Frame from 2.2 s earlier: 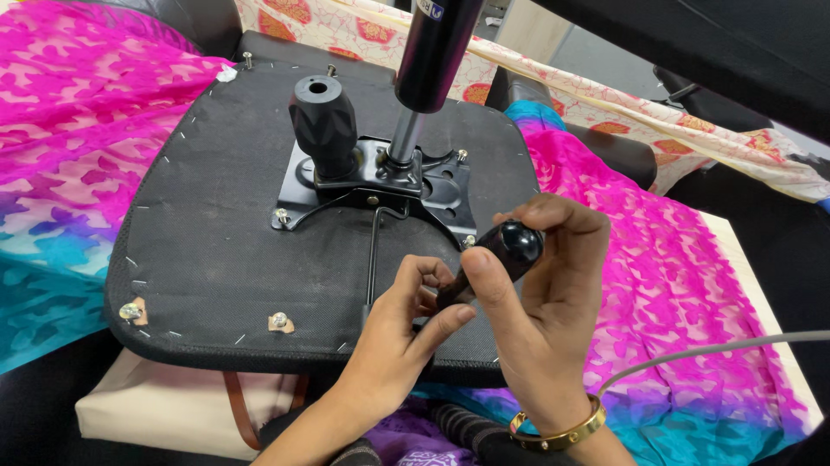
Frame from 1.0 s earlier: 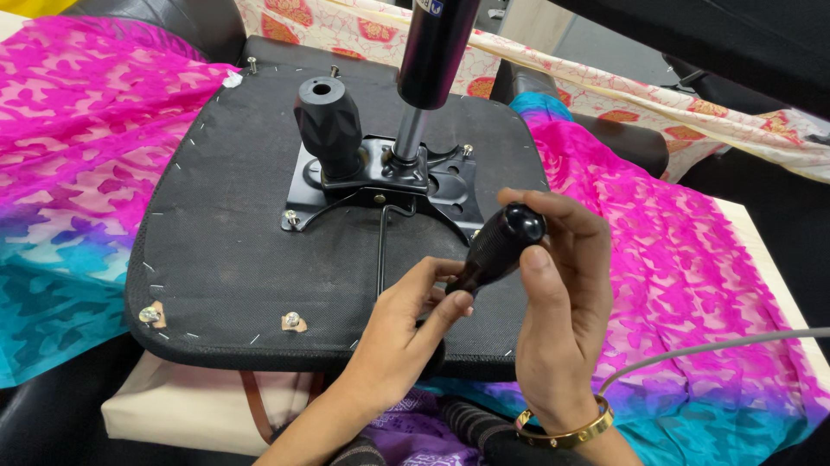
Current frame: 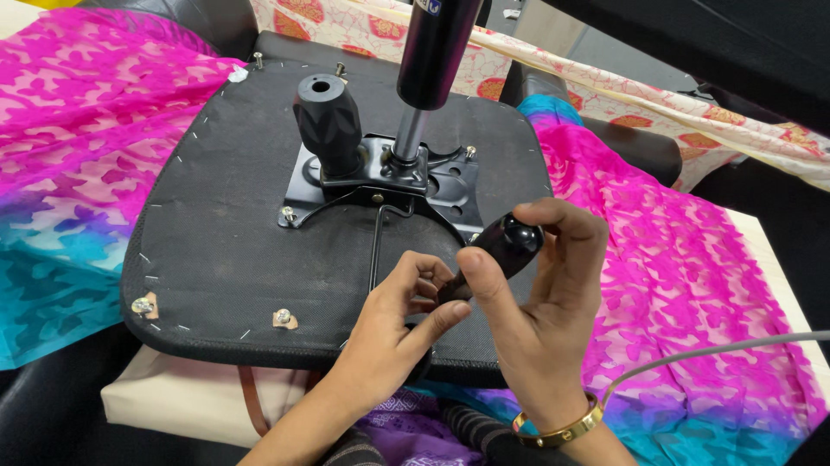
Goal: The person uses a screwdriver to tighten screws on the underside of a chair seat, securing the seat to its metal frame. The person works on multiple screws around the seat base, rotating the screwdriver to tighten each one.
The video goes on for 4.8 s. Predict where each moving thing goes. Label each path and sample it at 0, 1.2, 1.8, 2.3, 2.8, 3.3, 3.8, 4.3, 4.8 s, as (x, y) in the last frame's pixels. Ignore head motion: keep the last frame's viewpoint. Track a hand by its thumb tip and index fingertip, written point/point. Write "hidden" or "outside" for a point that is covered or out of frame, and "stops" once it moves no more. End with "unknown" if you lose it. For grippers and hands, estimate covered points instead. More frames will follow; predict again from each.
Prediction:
black-handled screwdriver: (488, 259) (460, 267) (460, 255) (471, 263) (467, 251) (467, 244) (470, 246) (464, 243) (461, 234)
left hand: (470, 304)/(451, 276) (472, 323)/(451, 275) (462, 304)/(454, 275) (465, 308)/(453, 275) (468, 305)/(446, 265) (458, 295)/(445, 263) (455, 297)/(450, 261) (457, 294)/(461, 264) (450, 287)/(440, 255)
right hand: (470, 254)/(530, 209) (467, 260)/(486, 209) (482, 250)/(492, 202) (472, 250)/(516, 207) (475, 244)/(483, 186) (457, 222)/(485, 181) (464, 242)/(500, 186) (460, 235)/(492, 179) (454, 236)/(495, 182)

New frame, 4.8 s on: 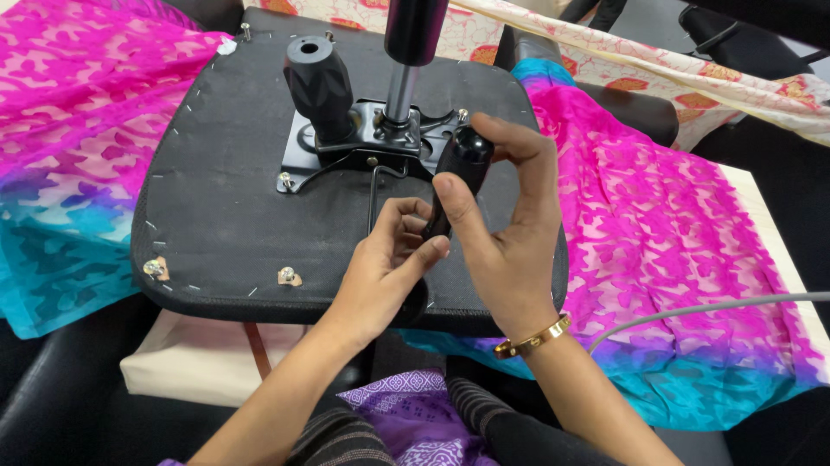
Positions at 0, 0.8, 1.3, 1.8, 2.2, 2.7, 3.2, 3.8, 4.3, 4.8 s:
black-handled screwdriver: (450, 185) (448, 198) (444, 206) (460, 201) (467, 209) (466, 205) (468, 205) (463, 216) (463, 204) (458, 210)
left hand: (442, 240)/(431, 212) (457, 254)/(454, 222) (456, 252)/(439, 216) (450, 251)/(444, 225) (464, 264)/(451, 234) (455, 255)/(450, 219) (455, 255)/(447, 230) (462, 264)/(448, 235) (458, 257)/(454, 239) (460, 258)/(454, 239)
right hand: (442, 181)/(481, 127) (422, 193)/(469, 150) (445, 194)/(463, 145) (489, 203)/(495, 147) (460, 193)/(502, 161) (467, 186)/(482, 142) (492, 199)/(492, 148) (453, 193)/(485, 163) (458, 185)/(494, 158) (482, 202)/(484, 156)

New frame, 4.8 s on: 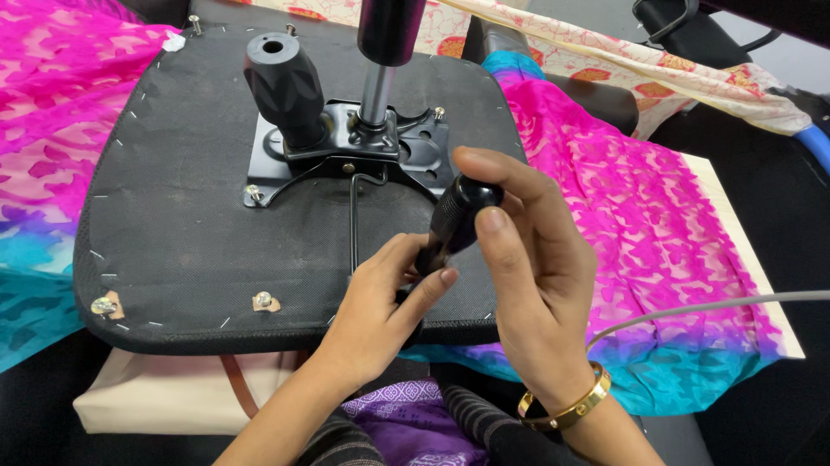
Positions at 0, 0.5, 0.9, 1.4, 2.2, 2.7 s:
black-handled screwdriver: (451, 225) (451, 221) (451, 217) (457, 217) (450, 233) (446, 250)
left hand: (454, 274)/(444, 251) (449, 271)/(429, 240) (451, 269)/(430, 238) (448, 270)/(440, 245) (443, 274)/(436, 234) (454, 283)/(440, 265)
right hand: (483, 223)/(482, 170) (483, 198)/(484, 167) (441, 188)/(493, 165) (493, 185)/(495, 157) (442, 220)/(458, 172) (472, 239)/(456, 185)

